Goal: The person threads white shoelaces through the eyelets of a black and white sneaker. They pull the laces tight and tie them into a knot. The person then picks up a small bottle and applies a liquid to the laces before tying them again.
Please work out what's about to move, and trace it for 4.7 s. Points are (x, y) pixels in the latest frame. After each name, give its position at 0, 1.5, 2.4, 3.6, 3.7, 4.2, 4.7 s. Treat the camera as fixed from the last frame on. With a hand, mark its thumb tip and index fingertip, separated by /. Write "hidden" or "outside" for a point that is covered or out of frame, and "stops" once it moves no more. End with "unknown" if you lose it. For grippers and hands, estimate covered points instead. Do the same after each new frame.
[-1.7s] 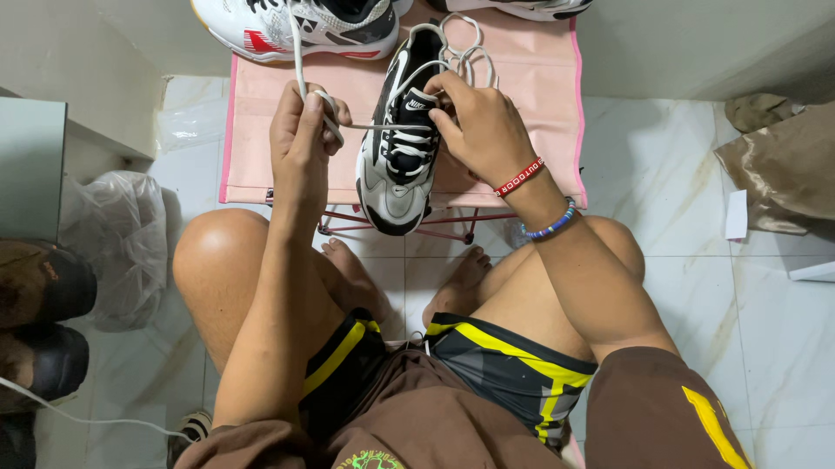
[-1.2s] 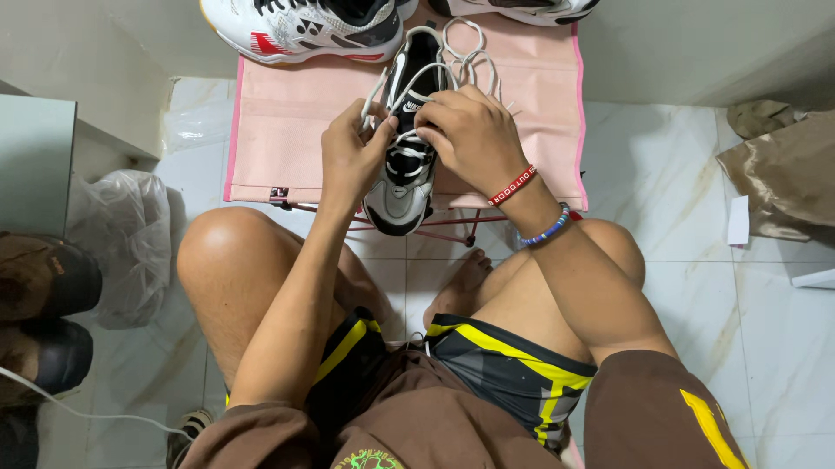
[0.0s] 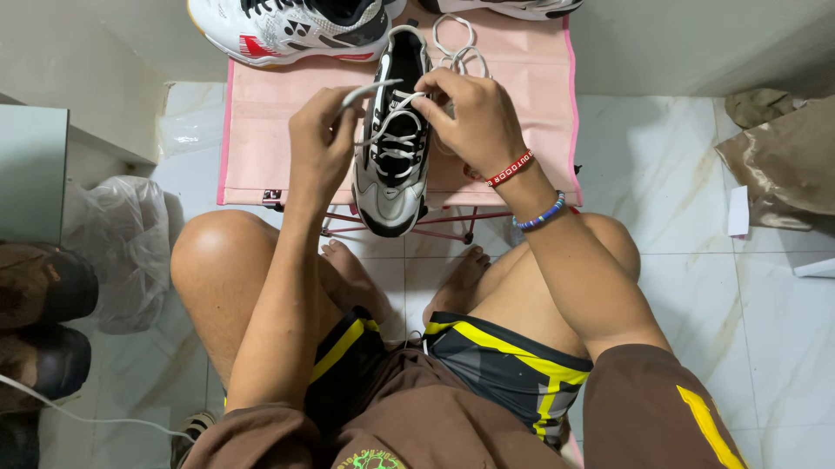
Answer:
white shoelace: (394, 115) (415, 99) (430, 129) (427, 122) (439, 128) (432, 145) (436, 137)
left hand: (351, 111)/(373, 94) (398, 106)/(398, 107) (401, 130)/(407, 131) (412, 123)/(414, 119) (410, 118)/(409, 112) (409, 113)/(408, 111) (408, 111)/(406, 110)
right hand: (416, 98)/(420, 95) outside/(519, 19) outside/(514, 26) (441, 76)/(425, 101) (452, 85)/(437, 90) (437, 91)/(428, 98) (429, 102)/(419, 122)

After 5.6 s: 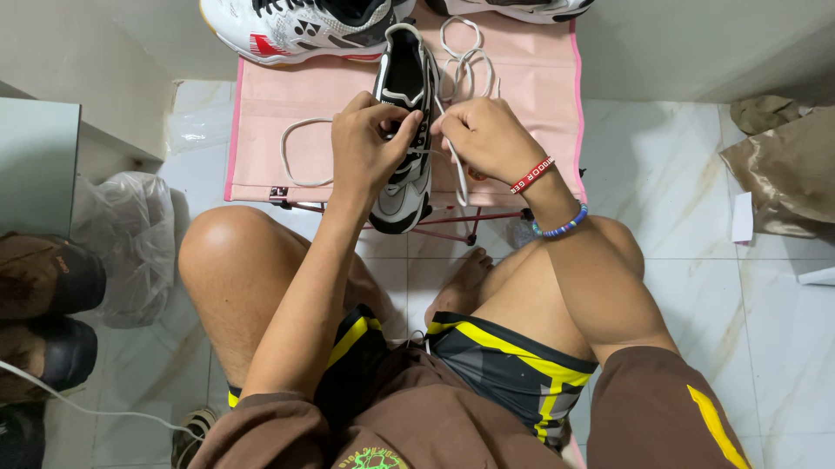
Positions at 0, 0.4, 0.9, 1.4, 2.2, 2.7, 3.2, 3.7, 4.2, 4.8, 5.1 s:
white shoelace: (438, 141) (431, 136) (429, 136) (429, 134) (427, 135) (425, 137) (428, 138) (424, 139) (423, 137) (423, 132) (413, 133)
left hand: (421, 115)/(412, 121) (419, 112)/(410, 120) (424, 114)/(411, 119) (424, 116)/(415, 120) (408, 116)/(425, 108) (424, 119)/(425, 113) (425, 124)/(433, 118) (423, 109)/(416, 112) (422, 109)/(415, 111) (421, 105)/(417, 105) (411, 101)/(411, 100)
right hand: (441, 120)/(445, 148) (442, 144)/(443, 163) (438, 143)/(445, 163) (438, 136)/(436, 153) (438, 135)/(459, 156) (434, 133)/(453, 158) (438, 138)/(455, 159) (437, 134)/(459, 156) (432, 130)/(456, 156) (427, 119)/(438, 131) (423, 120)/(430, 103)

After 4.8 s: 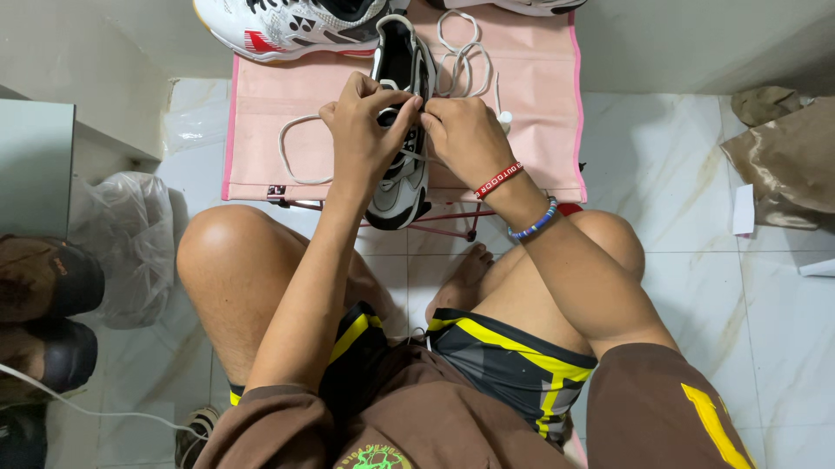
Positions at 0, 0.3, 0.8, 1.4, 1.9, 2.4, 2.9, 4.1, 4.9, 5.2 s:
white shoelace: (420, 128) (410, 128) (385, 126) (382, 107) (387, 117) (385, 119) (380, 117) (399, 103) (431, 106) (427, 114)
left hand: (418, 100)/(414, 99) (407, 95)/(407, 95) (328, 67)/(331, 80) (304, 69)/(307, 84) (356, 112)/(350, 112) (374, 148)/(373, 157) (342, 116)/(342, 129) (297, 108)/(311, 78) (379, 144)/(361, 134) (354, 143)/(358, 128)
right hand: (424, 114)/(435, 126) (420, 115)/(427, 98) (462, 117)/(419, 94) (459, 117)/(419, 98) (414, 130)/(426, 106) (418, 111)/(427, 107) (426, 119)/(427, 103) (462, 82)/(462, 79) (517, 21)/(529, 19) (537, 25)/(520, 20)

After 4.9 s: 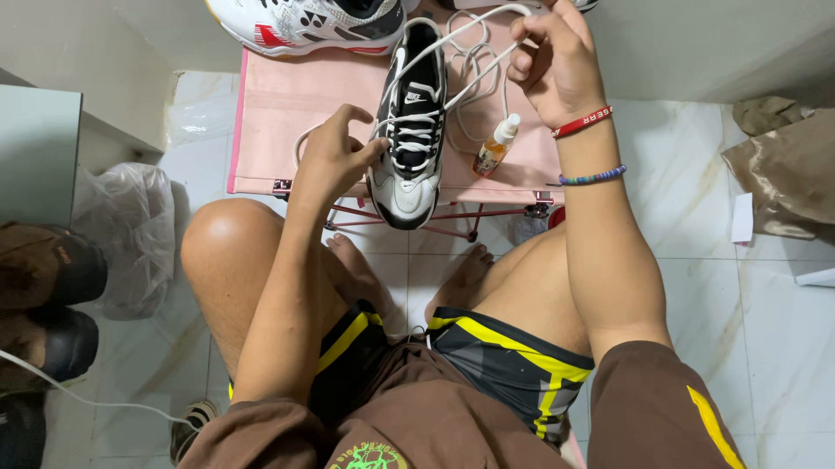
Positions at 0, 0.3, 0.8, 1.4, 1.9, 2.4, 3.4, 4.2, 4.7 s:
white shoelace: (441, 104) (436, 112) (420, 113) (429, 99) (428, 85) (421, 89) (401, 123) stops
left hand: (388, 140)/(370, 130) (363, 138)/(368, 124) (365, 98)/(377, 94) (392, 135)/(394, 127) (361, 130)/(367, 129) (388, 102)/(385, 76) (364, 127)/(378, 114) (375, 131)/(383, 124) (374, 128)/(383, 122)
right hand: (531, 22)/(542, 21) (549, 27)/(532, 21) (500, 35)/(489, 38) (465, 46)/(457, 65) outside/(542, 1) (484, 45)/(452, 49) (418, 93)/(412, 91) (421, 98)/(411, 97) (416, 104)/(407, 103)

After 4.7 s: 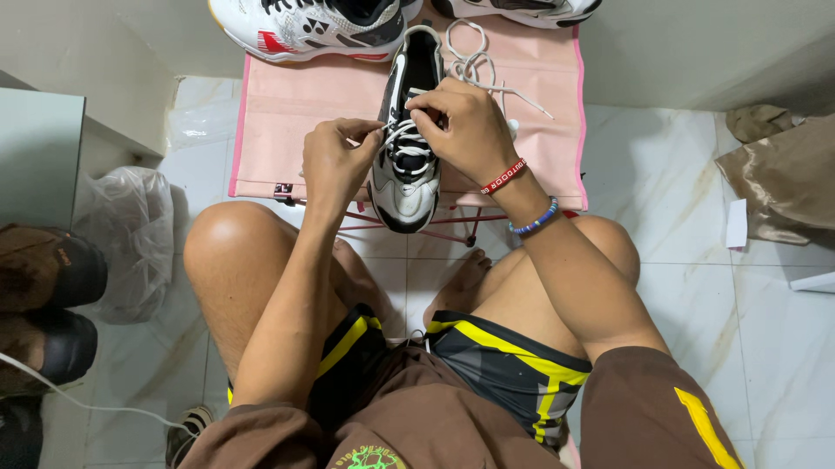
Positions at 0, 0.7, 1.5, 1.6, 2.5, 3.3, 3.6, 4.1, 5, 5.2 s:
left hand: (376, 133)/(384, 127) (371, 132)/(375, 122) (384, 133)/(386, 127) (382, 130)/(384, 125) (389, 125)/(393, 122) (390, 124)/(390, 117) (393, 126)/(393, 118) (395, 123)/(397, 106) (409, 116)/(407, 115) (406, 119)/(404, 116)
right hand: (417, 111)/(408, 109) (407, 123)/(395, 114) (400, 120)/(397, 116) (401, 118)/(399, 117) (403, 117)/(401, 114) (406, 113)/(402, 111) (406, 113)/(399, 112) (408, 106)/(412, 114) (416, 90)/(417, 97) (409, 103)/(424, 119)

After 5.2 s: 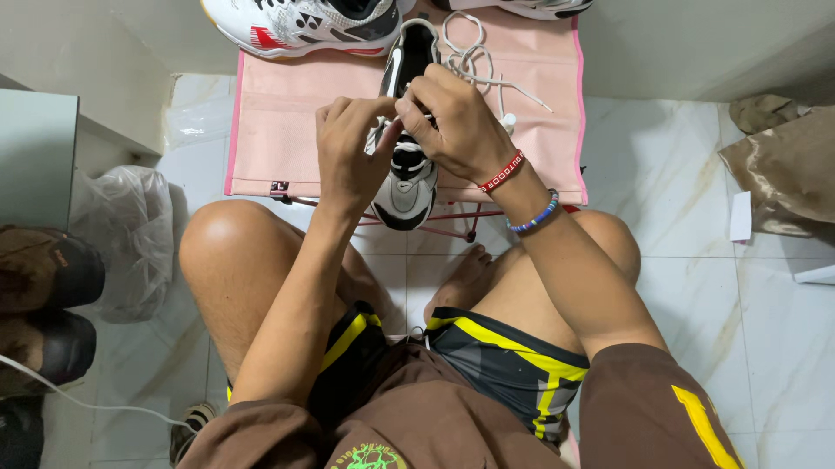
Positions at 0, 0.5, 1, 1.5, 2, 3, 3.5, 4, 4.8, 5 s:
white shoelace: (402, 120) (420, 103) (419, 108) (420, 93) (426, 90) (426, 99) (420, 97) (412, 96) stops
left hand: (399, 115)/(398, 112) (404, 135)/(395, 102) (403, 138)/(396, 105) (405, 138)/(398, 103) (400, 125)/(402, 104) (423, 106)/(424, 103) (425, 102)/(424, 51) (333, 98)/(298, 62) (405, 109)/(400, 106) (407, 99)/(398, 103)
right hand: (402, 99)/(418, 114) (495, 47)/(475, 101) (446, 113)/(444, 94) (465, 48)/(475, 59) (469, 61)/(467, 50) (431, 84)/(439, 74) (422, 91)/(423, 94) (442, 105)/(459, 101) (411, 91)/(426, 90) (421, 106)/(410, 98)

